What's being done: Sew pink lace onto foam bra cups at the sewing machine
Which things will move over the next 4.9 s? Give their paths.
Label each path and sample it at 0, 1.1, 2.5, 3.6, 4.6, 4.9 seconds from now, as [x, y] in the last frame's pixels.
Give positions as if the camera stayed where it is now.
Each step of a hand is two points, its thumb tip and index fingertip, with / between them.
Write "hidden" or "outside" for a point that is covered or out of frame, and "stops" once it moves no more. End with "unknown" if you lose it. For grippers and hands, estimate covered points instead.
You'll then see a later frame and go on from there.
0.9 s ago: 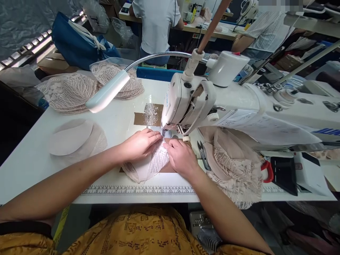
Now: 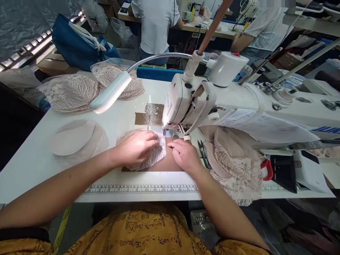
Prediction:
pink lace-covered foam bra cup: [143, 150] [142, 149] [143, 148] [142, 131] [141, 135] [144, 150]
left hand: [151, 148]/[159, 145] [155, 158]/[162, 156] [154, 143]/[163, 140] [156, 140]/[164, 138] [154, 137]/[159, 133] [154, 140]/[158, 139]
right hand: [176, 148]/[166, 146] [171, 166]/[161, 160] [172, 159]/[164, 155] [172, 147]/[163, 139] stops

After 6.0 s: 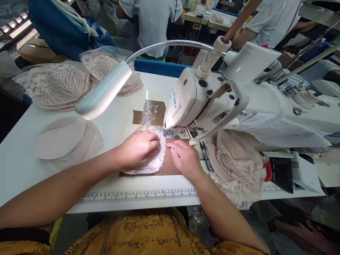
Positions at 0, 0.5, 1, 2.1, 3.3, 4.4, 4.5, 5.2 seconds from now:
pink lace-covered foam bra cup: [144, 150] [145, 149] [144, 147] [144, 143] [145, 137] [145, 132] stops
left hand: [157, 148]/[158, 146] [156, 146]/[158, 145] [154, 142]/[152, 141] [159, 149]/[164, 140] [160, 146]/[164, 140] [160, 153]/[164, 146] stops
right hand: [173, 148]/[165, 145] [172, 148]/[164, 144] [161, 166]/[157, 164] [170, 148]/[163, 140] stops

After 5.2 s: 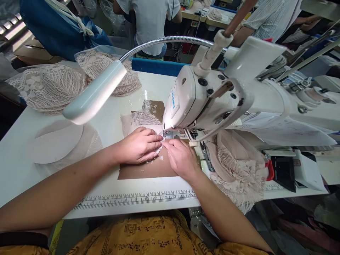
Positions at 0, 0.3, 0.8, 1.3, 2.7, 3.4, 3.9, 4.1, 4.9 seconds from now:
pink lace-covered foam bra cup: [143, 133] [142, 134] [142, 135] [140, 136] [136, 127] [128, 119] [122, 117] stops
pink lace-covered foam bra cup: [65, 145] [65, 145] [65, 145] [65, 145] [65, 145] [65, 145] [65, 145] [57, 153] [148, 161]
left hand: [158, 154]/[164, 146] [157, 150]/[164, 144] [161, 150]/[164, 141] [162, 149]/[163, 136] [154, 139]/[160, 136] [143, 126]/[148, 120] [71, 128]/[59, 121] [53, 146]/[44, 150] [152, 140]/[156, 131]
right hand: [170, 149]/[162, 142] [169, 150]/[161, 144] [170, 148]/[164, 141] [172, 146]/[165, 139] [165, 150]/[161, 141] [166, 150]/[160, 144] [166, 151]/[160, 145] [166, 152]/[161, 146] [164, 158]/[164, 162]

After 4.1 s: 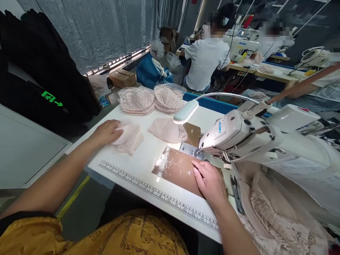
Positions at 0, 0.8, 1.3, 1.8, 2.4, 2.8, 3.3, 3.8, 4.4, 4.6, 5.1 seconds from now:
pink lace-covered foam bra cup: [125, 136] [177, 170] [177, 174] [175, 171] [175, 161] [173, 160] [174, 157] [174, 157] [175, 155] [175, 154] [178, 152]
left hand: [127, 131]/[120, 132] [186, 153]/[190, 148] [194, 158]/[194, 159] [189, 164]/[195, 155] [186, 156]/[195, 155] [189, 165]/[194, 162] [189, 159]/[194, 157] [189, 165]/[197, 164] [190, 161]/[197, 158] stops
right hand: [196, 168]/[191, 162] [194, 172]/[192, 176] [197, 169]/[193, 163] [196, 166]/[194, 158] [202, 166]/[197, 158] [201, 169]/[193, 163] [202, 167]/[193, 157] stops

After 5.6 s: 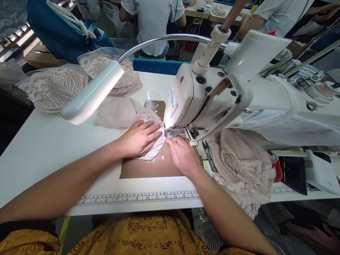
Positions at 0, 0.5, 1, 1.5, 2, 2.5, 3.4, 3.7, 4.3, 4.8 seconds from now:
left hand: [155, 142]/[162, 134] [152, 146]/[148, 148] [149, 147]/[147, 146] [148, 139]/[142, 146] [147, 150]/[145, 154] [144, 159]/[151, 155] [159, 149]/[165, 139] [158, 149]/[163, 137] [155, 152]/[162, 150] [156, 153]/[162, 152]
right hand: [173, 146]/[165, 139] [171, 151]/[160, 147] [171, 151]/[160, 148] [170, 151]/[160, 147] [171, 151]/[161, 149] [171, 151]/[161, 146] [173, 148]/[165, 143] [173, 150]/[164, 143] [172, 157]/[163, 155] [172, 155]/[164, 155]

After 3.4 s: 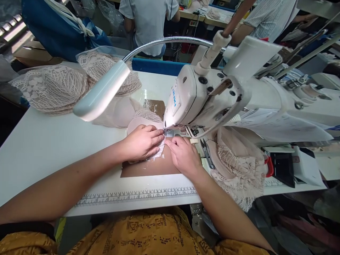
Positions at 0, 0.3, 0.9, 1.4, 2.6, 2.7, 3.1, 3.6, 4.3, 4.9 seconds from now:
pink lace-covered foam bra cup: [146, 134] [146, 132] [146, 131] [146, 131] [146, 130] [146, 130] [145, 126] [145, 127] [147, 144] [148, 143]
left hand: [159, 148]/[165, 138] [159, 147]/[163, 136] [155, 151]/[162, 148] [156, 152]/[163, 151] [157, 145]/[165, 140] [156, 145]/[165, 140] [154, 139]/[164, 135] [155, 138]/[164, 133] [156, 154]/[152, 145] [161, 149]/[157, 154]
right hand: [173, 147]/[165, 142] [173, 148]/[164, 142] [171, 155]/[163, 154] [172, 154]/[164, 154] [173, 151]/[165, 149] [173, 150]/[165, 147] [174, 146]/[164, 139] [174, 146]/[164, 141] [177, 146]/[169, 141] [173, 151]/[166, 143]

